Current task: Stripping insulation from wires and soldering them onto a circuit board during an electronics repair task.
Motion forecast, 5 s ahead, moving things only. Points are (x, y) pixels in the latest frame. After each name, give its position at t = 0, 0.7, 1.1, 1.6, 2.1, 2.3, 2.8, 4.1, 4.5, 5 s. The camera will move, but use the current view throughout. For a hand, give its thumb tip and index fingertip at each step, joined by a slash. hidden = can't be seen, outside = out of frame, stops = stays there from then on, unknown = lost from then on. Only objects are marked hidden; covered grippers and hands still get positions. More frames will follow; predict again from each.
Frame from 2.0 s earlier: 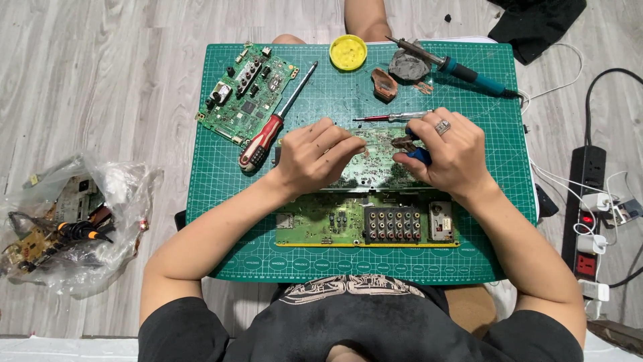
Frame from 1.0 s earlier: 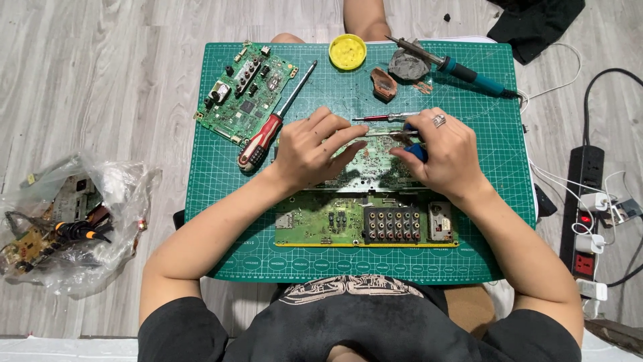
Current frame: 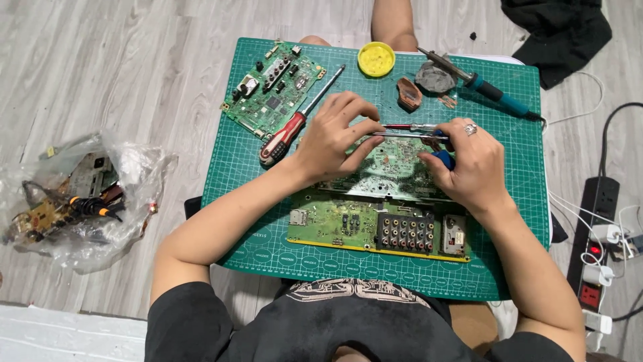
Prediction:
metal tweezers: (410, 136) (411, 137) (419, 144) (425, 156) (428, 160) (432, 155) (439, 148) (439, 151) (436, 153) (432, 153)
blue-handled wire cutters: (441, 152) (445, 148) (432, 155) (427, 159) (431, 164) (434, 162) (447, 157) (442, 160) stops
left hand: (384, 134)/(382, 130) (381, 138)/(382, 142) (389, 143)/(389, 149) (393, 149)/(392, 155) (396, 153)/(395, 156) (400, 152)/(404, 146) (391, 139)/(390, 138) (395, 146)/(395, 147) (393, 147)/(394, 149) (391, 147)/(390, 149)
right hand: (419, 158)/(436, 132) (422, 157)/(438, 126) (410, 162)/(423, 129) (404, 169)/(418, 134) (407, 174)/(424, 142) (411, 173)/(427, 139) (425, 164)/(442, 133) (421, 170)/(434, 138) (419, 174)/(427, 134) (417, 171)/(429, 133)

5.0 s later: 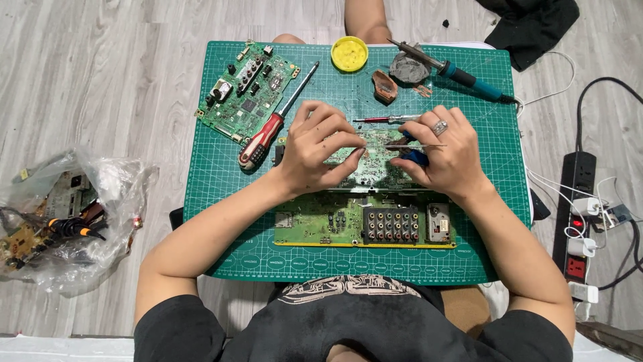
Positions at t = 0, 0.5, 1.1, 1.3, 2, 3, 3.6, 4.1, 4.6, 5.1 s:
metal tweezers: (404, 146) (405, 141) (402, 140) (404, 142) (405, 148) (412, 138) (413, 143) (410, 140) (410, 138) (407, 131)
blue-handled wire cutters: (411, 151) (416, 150) (411, 151) (405, 153) (399, 154) (409, 151) stops
right hand: (391, 165)/(400, 126) (393, 161)/(406, 126) (388, 162)/(394, 123) (384, 164)/(390, 124) (380, 167)/(383, 128) (390, 160)/(402, 129) (387, 166)/(390, 128) (383, 164)/(387, 123) (385, 162)/(385, 123) (385, 153)/(395, 115)

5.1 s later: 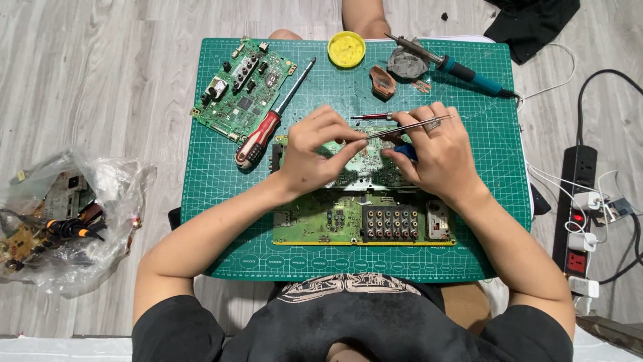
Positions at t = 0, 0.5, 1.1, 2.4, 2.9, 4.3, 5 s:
metal tweezers: (404, 128) (403, 129) (373, 92) (383, 108) (383, 110) (384, 134) (375, 139)
blue-handled wire cutters: (403, 147) (404, 147) (436, 119) (431, 111) (432, 112) (426, 145) (416, 149)
left hand: (365, 138)/(367, 138) (362, 136)/(363, 137) (338, 107)/(339, 108) (339, 111)/(343, 118) (344, 110)/(351, 109) (349, 128)/(358, 129) (358, 138)/(366, 143)
right hand: (382, 150)/(392, 112) (381, 157)/(382, 124) (421, 124)/(421, 104) (430, 115)/(412, 109) (425, 117)/(413, 112) (405, 150)/(408, 124) (395, 155)/(408, 123)

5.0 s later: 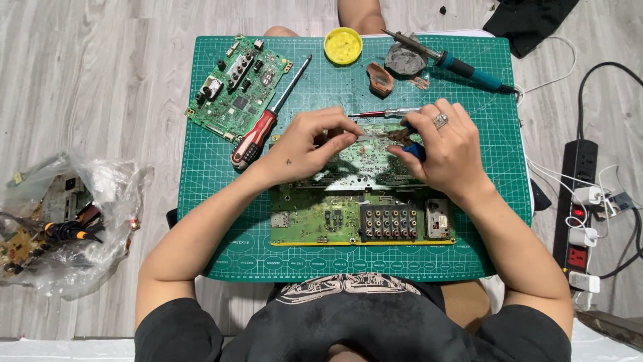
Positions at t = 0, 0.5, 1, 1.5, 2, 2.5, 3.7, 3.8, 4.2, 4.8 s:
metal tweezers: (370, 135) (336, 109) (339, 109) (338, 112) (323, 84) (302, 54) (323, 83) (320, 80) (333, 92) (336, 118)
blue-handled wire cutters: (411, 145) (431, 120) (462, 103) (446, 122) stops
teal soldering iron: (454, 64) (454, 64) (454, 64) (451, 62) (483, 33) (480, 37) (446, 103) (447, 100) (447, 99) (452, 94)
left hand: (352, 135)/(361, 140) (329, 112)/(326, 111) (324, 111)/(322, 110) (323, 113)/(323, 110) (305, 90)/(310, 85) (286, 72)/(297, 64) (303, 96)/(310, 95) (302, 93)/(308, 92) (313, 102)/(318, 104) (322, 115)/(313, 110)
right hand: (391, 151)/(403, 119) (412, 124)/(425, 103) (443, 111)/(458, 95) (472, 77)/(475, 59) (494, 45)/(499, 25) (500, 17)/(501, 7) (444, 70)/(457, 84) (449, 59)/(445, 74) (433, 69)/(449, 82) (449, 55)/(461, 77)

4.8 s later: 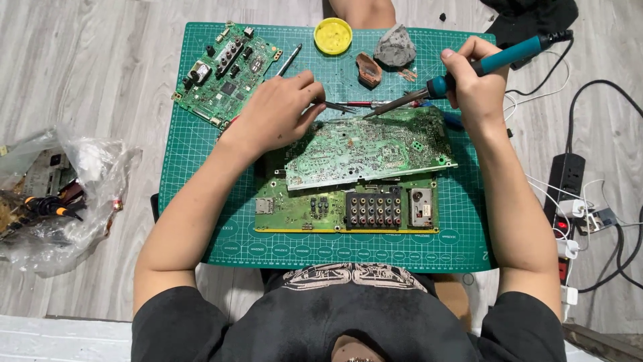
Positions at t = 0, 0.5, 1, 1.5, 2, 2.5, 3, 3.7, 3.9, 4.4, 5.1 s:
metal tweezers: (335, 106) (336, 111) (337, 113) (336, 114) (340, 117) (343, 111) (325, 82) (298, 99) stops
teal soldering iron: (450, 81) (448, 81) (450, 81) (454, 83) (463, 84) (471, 76) (484, 46) (476, 47) (471, 53) (486, 78) (479, 86)
left hand: (321, 102)/(312, 97) (322, 107)/(315, 102) (321, 110)/(317, 104) (321, 112)/(317, 105) (325, 116)/(321, 110) (324, 114)/(315, 108) (306, 91)/(299, 90) (342, 110)/(339, 107) (345, 107)/(345, 106) (353, 100)/(356, 93) (357, 99)/(374, 90)
right hand: (448, 51)/(458, 72) (442, 55)/(453, 72) (443, 54)/(452, 74) (449, 55)/(460, 75) (463, 52)/(469, 73) (474, 45)/(476, 64) (483, 27)/(489, 37) (478, 39)/(474, 39) (474, 43)/(468, 50) (495, 66)/(490, 75) (490, 73)/(482, 85)

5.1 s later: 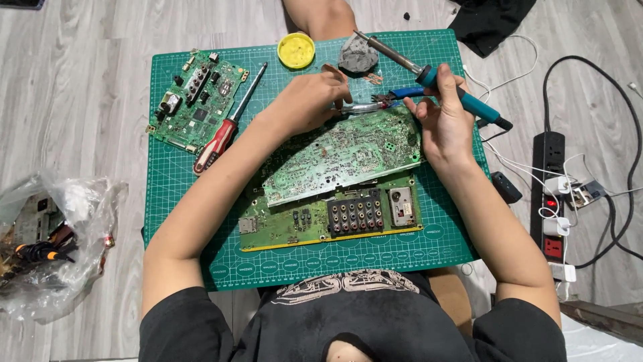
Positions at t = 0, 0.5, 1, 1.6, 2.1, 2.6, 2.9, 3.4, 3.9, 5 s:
metal tweezers: (257, 126) (257, 126) (257, 126) (257, 126) (257, 126) (257, 126) (257, 126) (257, 126) (262, 117) (264, 96)
teal soldering iron: (440, 83) (439, 84) (446, 86) (447, 88) (450, 89) (448, 91) (450, 92) (460, 69) (422, 71) (410, 106)
light green circuit board, solder side up: (345, 156) (342, 157) (342, 155) (342, 155) (343, 158) (343, 160) (344, 160) (333, 165) stops
small red and clear tester screwdriver: (354, 109) (331, 89) (323, 100) (321, 106) (331, 109) (330, 112) (330, 113) stops
left hand: (328, 110)/(343, 100) (307, 81)/(317, 76) (298, 89)/(308, 89) (315, 114)/(330, 115) (321, 114)/(340, 117) (341, 122)/(345, 125) (342, 120)/(347, 126) (243, 114)/(264, 96) (263, 127)/(261, 123) (264, 99)/(263, 95)
right hand: (446, 71)/(443, 83) (446, 69)/(438, 87) (457, 70)/(440, 79) (457, 71)/(445, 79) (460, 71)/(444, 80) (457, 72)/(449, 89) (455, 71)/(448, 87) (465, 52)/(455, 66) (433, 37)/(428, 58) (402, 67)/(405, 95)

